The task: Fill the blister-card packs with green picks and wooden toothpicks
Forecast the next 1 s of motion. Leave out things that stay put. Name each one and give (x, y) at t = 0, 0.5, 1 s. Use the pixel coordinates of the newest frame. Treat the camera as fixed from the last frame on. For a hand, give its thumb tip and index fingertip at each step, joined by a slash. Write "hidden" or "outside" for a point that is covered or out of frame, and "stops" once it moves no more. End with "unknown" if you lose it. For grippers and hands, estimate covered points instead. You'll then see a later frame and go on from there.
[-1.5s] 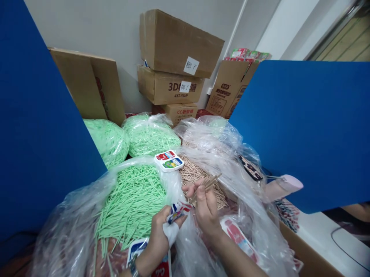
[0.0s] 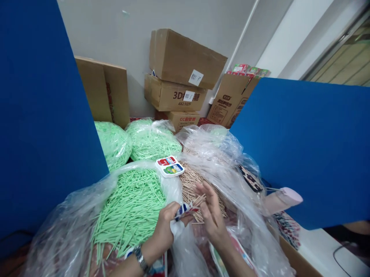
printed cola blister-card pack: (184, 212) (181, 219) (158, 254)
bunch of wooden toothpicks: (197, 202) (191, 211) hidden
left hand: (188, 216)/(182, 222) (180, 205)/(181, 209) unknown
right hand: (200, 204)/(200, 185) (194, 200)/(190, 190) (153, 242)/(165, 243)

